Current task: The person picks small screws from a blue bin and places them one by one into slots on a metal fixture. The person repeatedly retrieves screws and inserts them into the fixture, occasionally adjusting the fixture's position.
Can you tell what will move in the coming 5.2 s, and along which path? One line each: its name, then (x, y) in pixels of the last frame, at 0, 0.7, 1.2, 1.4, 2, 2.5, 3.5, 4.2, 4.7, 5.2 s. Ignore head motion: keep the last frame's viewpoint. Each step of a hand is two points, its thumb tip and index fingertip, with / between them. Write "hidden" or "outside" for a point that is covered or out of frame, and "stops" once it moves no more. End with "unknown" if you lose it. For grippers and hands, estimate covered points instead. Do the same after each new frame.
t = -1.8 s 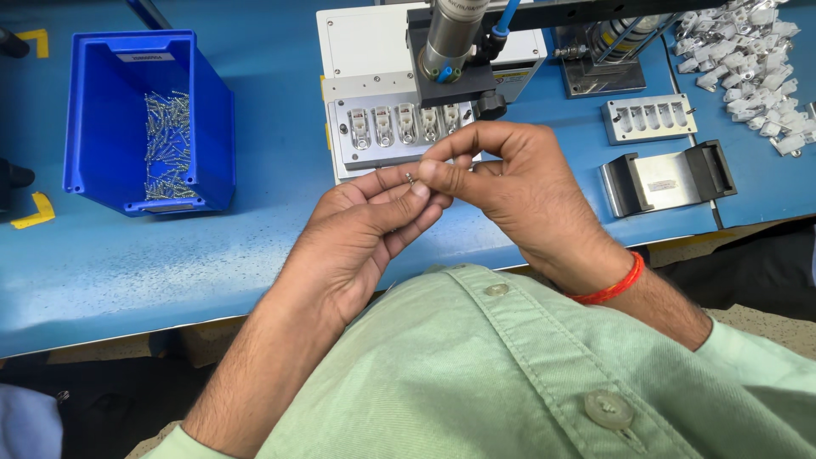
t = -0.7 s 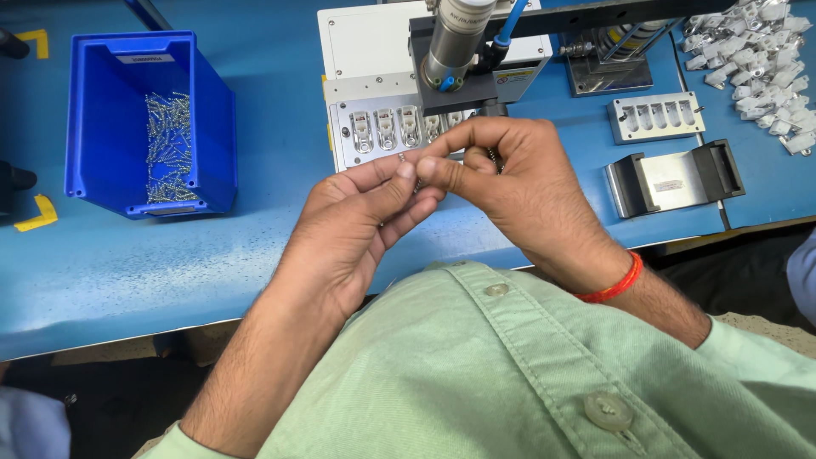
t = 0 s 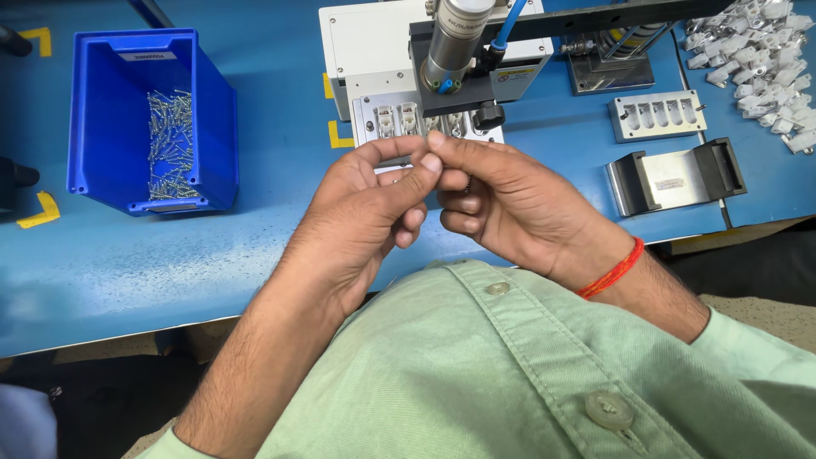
bunch of small screws: (493, 151) (494, 145) (469, 157) (460, 160) (427, 139) (377, 193) (321, 254) hidden hidden (307, 271)
empty five-slot metal plate: hidden hidden hidden hidden hidden (37, 314) (37, 314) (275, 242) (339, 232) (483, 167)
left hand: (434, 160)/(430, 149) (415, 171)/(408, 133) (408, 177)/(394, 159) (403, 176)/(397, 166) (130, 80)/(107, 68) (332, 91)/(368, 78) (303, 234)/(317, 228) (210, 240)/(210, 247) (301, 242)/(289, 236) (301, 246)/(311, 252)
right hand: (449, 132)/(432, 162) (435, 155)/(420, 141) (422, 181)/(409, 162) (422, 184)/(415, 171) (441, 135)/(461, 167) (381, 30)/(377, 64) (548, 88)/(553, 87) (533, 154)/(534, 150) (422, 261)/(393, 213) (505, 192)/(482, 170)

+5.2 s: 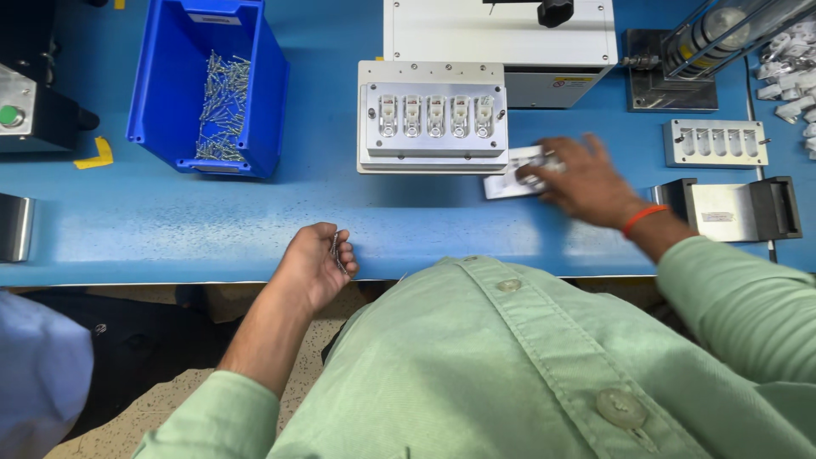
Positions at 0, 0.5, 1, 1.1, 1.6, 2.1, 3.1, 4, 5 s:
bunch of small screws: (338, 252) (375, 209) (448, 123) (443, 116) (443, 109) (429, 125) hidden hidden hidden
empty five-slot metal plate: (525, 172) (620, 141) stops
left hand: (335, 228)/(344, 235) (390, 172)/(412, 190) (436, 108)/(460, 152) (434, 99)/(468, 137) (431, 94)/(459, 130) (423, 88)/(433, 127) (437, 134)/(436, 155) (448, 140)/(447, 161) (425, 132)/(445, 152)
right hand: (543, 200)/(522, 175) (539, 148)/(535, 132) (448, 136)/(451, 108) (446, 128)/(448, 100) (443, 123)/(449, 94) (437, 130)/(444, 116) (458, 124)/(464, 118) (472, 104)/(472, 103) (459, 129)/(459, 100)

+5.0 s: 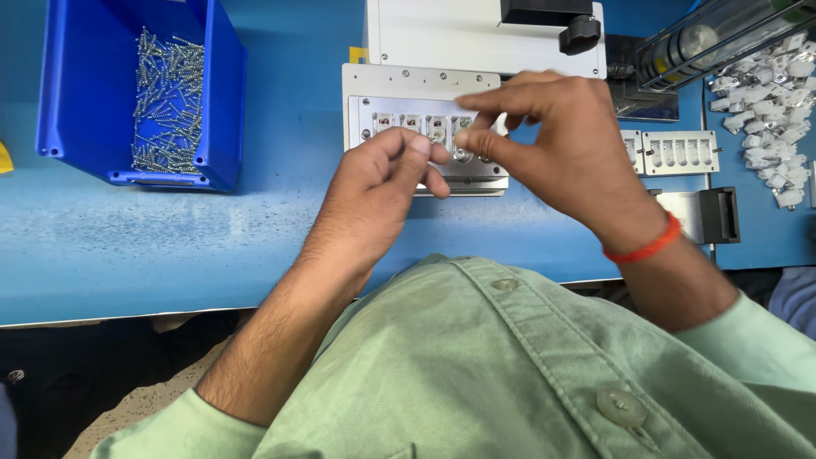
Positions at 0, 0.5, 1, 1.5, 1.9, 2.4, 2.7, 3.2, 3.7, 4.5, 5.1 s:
bunch of small screws: hidden hidden (372, 199) (393, 142) (417, 128) (399, 138) (390, 143) (396, 148) (402, 147) hidden hidden
left hand: (423, 145)/(443, 166) (438, 136)/(445, 159) (372, 176)/(384, 143) (388, 140)/(396, 91) (404, 132)/(421, 143) (375, 136)/(398, 154) (381, 146)/(393, 148) (384, 146)/(399, 153) (392, 150)/(406, 158) (316, 141)/(343, 166) (285, 179)/(311, 194)
right hand: (460, 142)/(460, 108) (461, 142)/(459, 129) (441, 131)/(446, 122) (409, 178)/(416, 144) (443, 124)/(442, 117) (448, 117)/(456, 108) (423, 131)/(428, 119) (421, 125)/(425, 113) (411, 150)/(405, 126) (393, 133)/(393, 121) (433, 186)/(422, 89)

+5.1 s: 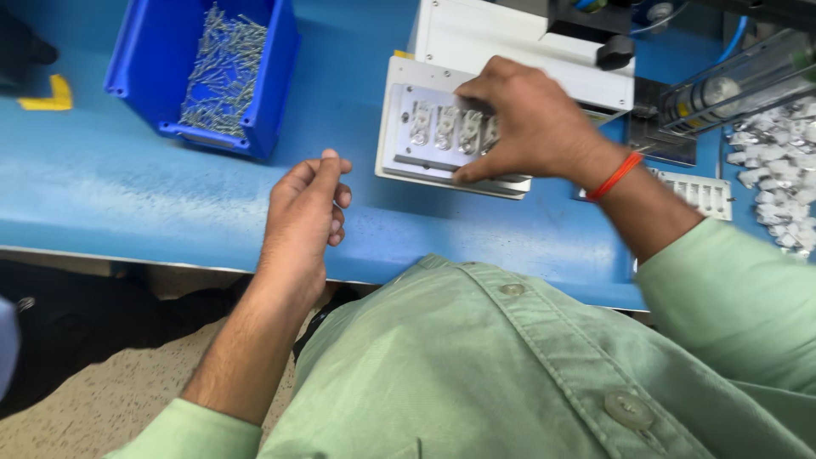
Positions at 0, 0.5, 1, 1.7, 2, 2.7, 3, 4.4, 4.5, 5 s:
metal fixture block with five white parts: (468, 133) (220, 43) (175, 54) (24, 30) hidden hidden hidden hidden hidden hidden
bunch of small screws: hidden hidden hidden hidden hidden (207, 41) (184, 36) (200, 50) (197, 61) (194, 65)
left hand: (331, 153)/(350, 173) (245, 241)/(261, 247) (236, 249)/(253, 255) (262, 126)/(264, 133) (243, 89)/(239, 67) (195, 26)/(198, 24) (169, 27)/(172, 24) (185, 22)/(207, 5) (176, 14)/(206, 26) (236, 104)/(195, 97)
right hand: (461, 183)/(463, 95) (227, 86)/(255, 48) (185, 87)/(199, 43) (476, 276)/(525, 224) (473, 276)/(520, 224) stops

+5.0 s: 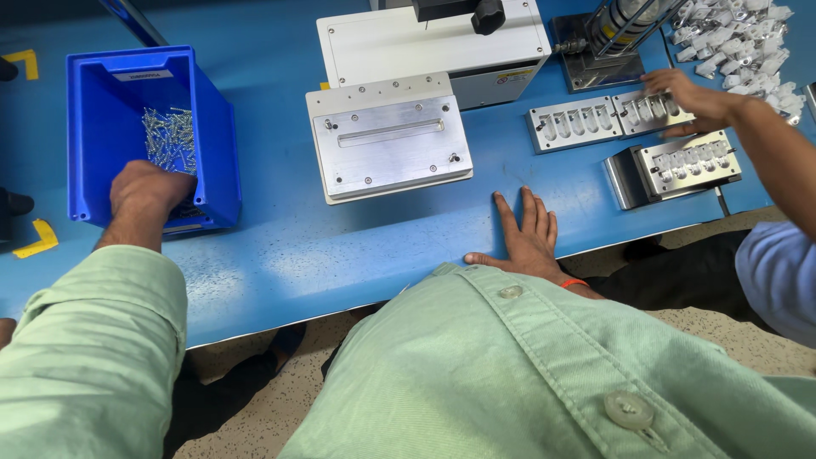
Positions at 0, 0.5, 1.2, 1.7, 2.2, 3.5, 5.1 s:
bunch of small screws: (146, 160) (143, 166) (164, 195) (192, 233) (192, 238) (221, 262) (235, 264)
metal fixture block with five white parts: (690, 163) (690, 163) (681, 169) (500, 143) (387, 141) (351, 164) (375, 152)
left hand: (198, 180)/(161, 187) (181, 163)/(176, 163) (153, 162)/(162, 158) (183, 198)/(188, 194) (187, 217)/(193, 203) (216, 232)/(222, 224) (239, 227)/(244, 222)
right hand: (467, 265)/(497, 198) (479, 269)/(495, 199) (687, 201)/(668, 146) (513, 188)/(486, 103) (396, 190)/(366, 99) (369, 206)/(321, 122) unknown

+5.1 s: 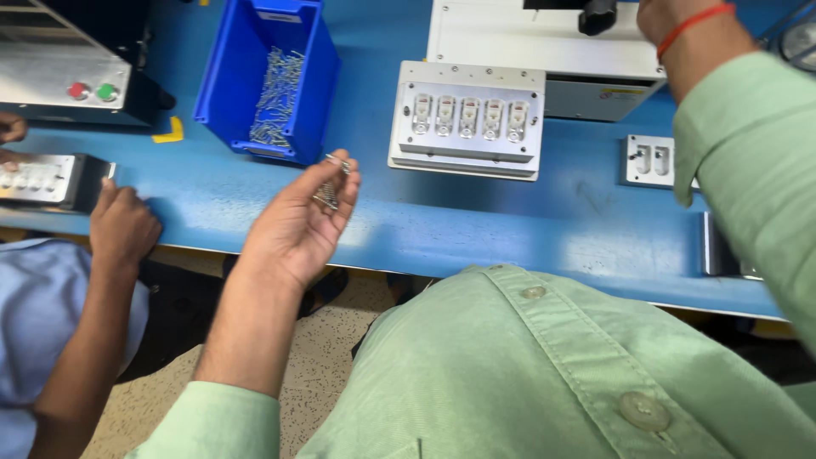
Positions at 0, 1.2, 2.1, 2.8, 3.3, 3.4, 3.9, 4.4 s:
bunch of small screws: (328, 191) (430, 208) (462, 204) (335, 190) (360, 234) (375, 219) (462, 205) (513, 193)
left hand: (340, 160)/(344, 159) (444, 181)/(458, 176) (471, 176)/(486, 177) (324, 165)/(354, 151) (365, 202)/(386, 193) (385, 200)/(405, 193) (490, 206)/(503, 198) (527, 175)/(546, 170)

